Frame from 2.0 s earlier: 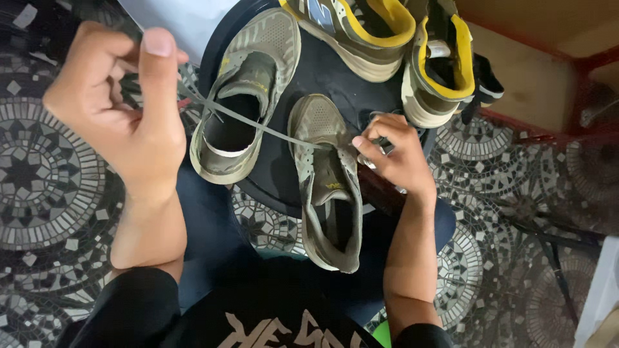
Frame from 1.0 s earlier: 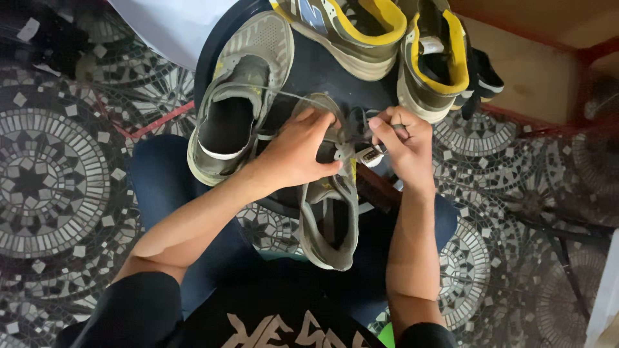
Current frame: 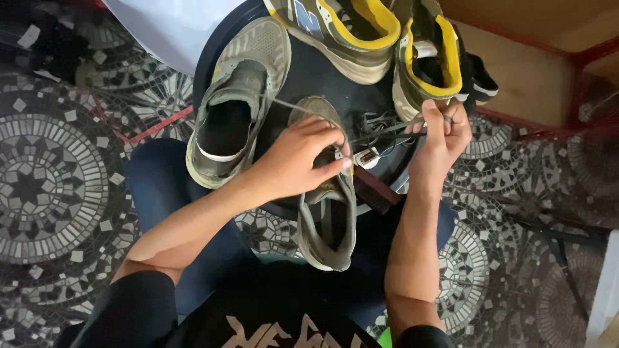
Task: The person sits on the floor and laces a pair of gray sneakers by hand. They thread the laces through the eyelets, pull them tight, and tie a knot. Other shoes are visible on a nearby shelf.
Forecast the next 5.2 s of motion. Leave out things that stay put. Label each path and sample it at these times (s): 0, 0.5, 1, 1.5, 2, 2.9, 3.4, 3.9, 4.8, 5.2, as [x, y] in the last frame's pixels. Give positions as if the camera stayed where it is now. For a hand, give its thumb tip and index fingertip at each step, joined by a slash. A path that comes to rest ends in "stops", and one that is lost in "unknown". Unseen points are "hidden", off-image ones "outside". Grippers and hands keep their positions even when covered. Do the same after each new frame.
gray shoelace: [382, 131] [387, 155] [365, 124] [362, 129] [359, 156] [338, 111] [319, 111] [268, 131] [259, 122] [273, 114]
left hand: [348, 165]/[341, 151] [380, 250]/[382, 222] [342, 128]/[340, 130] [321, 117]/[316, 152] [361, 168]/[350, 152] [231, 94]/[231, 128] [209, 86]/[219, 109] [179, 80]/[186, 117] [136, 59]/[157, 101] [134, 50]/[165, 98]
right hand: [429, 101]/[437, 129] [408, 107]/[422, 133] [390, 137]/[393, 140] [423, 137]/[422, 143] [361, 157]/[365, 168] [508, 117]/[489, 150] [511, 119]/[483, 130] [328, 151]/[321, 142] [342, 143]/[341, 154] [373, 136]/[372, 151]

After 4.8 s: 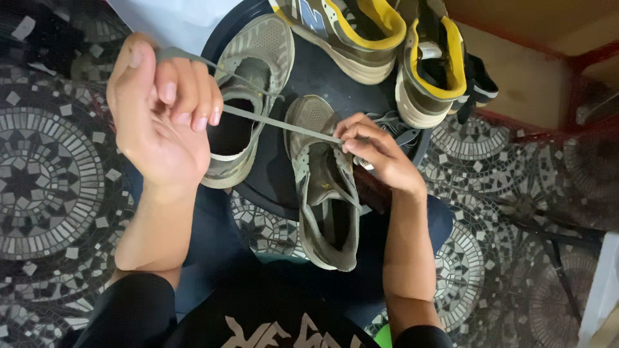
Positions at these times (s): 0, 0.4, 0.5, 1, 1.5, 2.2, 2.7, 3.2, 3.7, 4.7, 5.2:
gray shoelace: [266, 120] [280, 113] [292, 112] [354, 160] [365, 158] [379, 149] [374, 153] [388, 126] [365, 125] [360, 136] [347, 123]
left hand: [144, 53]/[164, 96] [141, 43]/[171, 93] [192, 47]/[211, 92] [355, 163]/[350, 162] [340, 156]/[326, 169] [334, 152]/[316, 167] [346, 155]/[333, 169] [314, 125]/[307, 149] [306, 119]/[305, 143] [343, 142]/[350, 154] [333, 137]/[337, 146]
right hand: [347, 143]/[345, 154] [379, 137]/[377, 152] [389, 136]/[388, 152] [365, 170]/[359, 178] [397, 157]/[393, 165] [449, 130]/[439, 141] [410, 143]/[405, 155] [491, 118]/[480, 135] [482, 110]/[470, 113] [377, 132]/[372, 130] [341, 137]/[339, 129]

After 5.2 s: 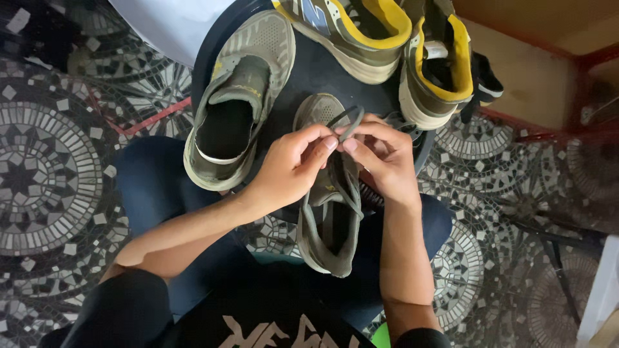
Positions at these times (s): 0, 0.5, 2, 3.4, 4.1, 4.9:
gray shoelace: [348, 128] [353, 116] [311, 119] stops
gray sneaker: [327, 188] [327, 188] [322, 183] [318, 176] stops
left hand: [333, 141]/[338, 151] [305, 150]/[314, 140] [311, 166]/[297, 138] [323, 175]/[317, 164] [316, 174]/[309, 169] [315, 174]/[310, 169]
right hand: [342, 141]/[340, 133] [354, 130]/[353, 128] [305, 133]/[297, 130] [304, 135]/[298, 132] [305, 135]/[299, 134] [302, 137]/[307, 140]

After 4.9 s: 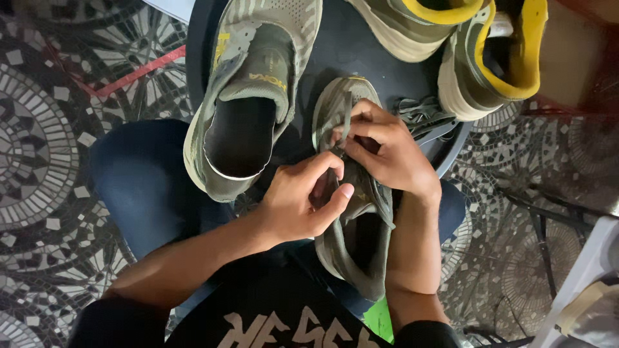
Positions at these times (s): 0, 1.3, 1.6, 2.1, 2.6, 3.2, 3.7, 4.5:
gray shoelace: [346, 121] [333, 120] [331, 113] [329, 119] [330, 118] [331, 124] [333, 133] [358, 149]
left hand: [349, 189]/[343, 181] [330, 149]/[320, 142] [355, 179]/[323, 158] [342, 179]/[323, 135] [339, 173]/[324, 143] [337, 172]/[328, 147] [327, 169]/[330, 151] [325, 170]/[343, 154]
right hand: [334, 141]/[339, 144] [346, 156]/[349, 152] [340, 157]/[350, 150] [340, 159]/[347, 157] [338, 156]/[341, 150] [338, 154]/[340, 151] [334, 156]/[337, 149] [369, 160]/[370, 158]

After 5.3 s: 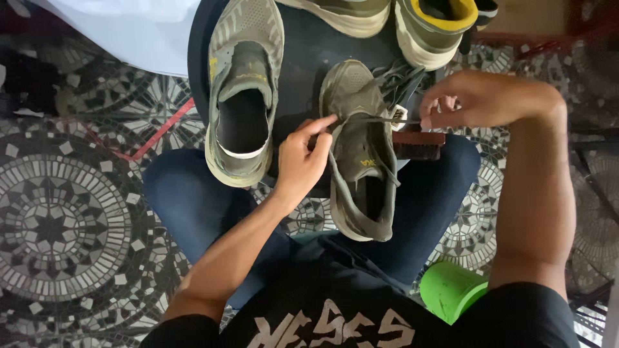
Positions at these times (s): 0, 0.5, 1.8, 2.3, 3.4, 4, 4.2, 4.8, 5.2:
gray shoelace: [377, 119] [353, 114] [372, 122] [395, 129] [357, 117] [387, 114] [401, 118] [370, 108] [345, 116]
left hand: [323, 136]/[337, 119] [330, 134]/[336, 115] [335, 136]/[344, 112] [334, 136]/[341, 112] [337, 136]/[338, 110] [335, 136]/[337, 112] [334, 136]/[336, 111] [342, 134]/[332, 109] [343, 135]/[330, 109]
right hand: [424, 124]/[424, 131] [357, 122]/[363, 118] [401, 128]/[401, 129] [458, 139]/[459, 142] [360, 118]/[362, 121] [410, 114]/[411, 124] [439, 117]/[439, 125] [368, 116]/[373, 114] [342, 124]/[353, 125]

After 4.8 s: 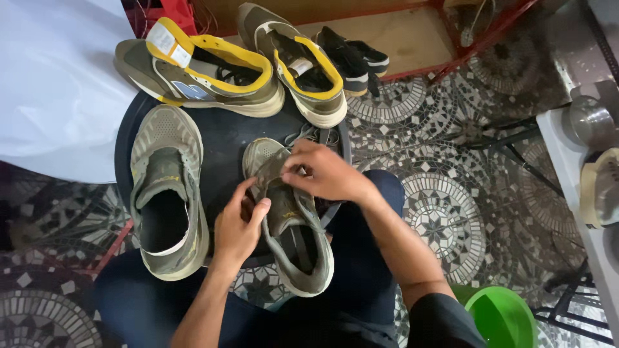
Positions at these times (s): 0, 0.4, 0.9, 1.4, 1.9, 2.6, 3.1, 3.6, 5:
gray shoelace: [282, 174] [271, 183] [298, 182] [293, 181] [269, 183] [286, 187] [287, 182] [283, 179] [296, 234]
gray sneaker: [287, 215] [286, 215] [287, 214] [287, 214] [286, 215] [284, 211] [281, 209] [277, 206] [286, 229]
left hand: [268, 201]/[258, 180] [269, 201]/[256, 181] [266, 202]/[259, 180] [266, 201]/[259, 179] [268, 203]/[258, 180] [263, 205]/[260, 178] [267, 202]/[273, 181] [267, 199]/[265, 180] [279, 207]/[277, 208]
right hand: [283, 181]/[287, 177] [268, 191]/[282, 187] [327, 175]/[331, 176] [312, 173]/[312, 170] [270, 184]/[280, 186] [301, 187]/[307, 191] [298, 177]/[298, 178] [296, 199]/[290, 171] [311, 214]/[306, 210]

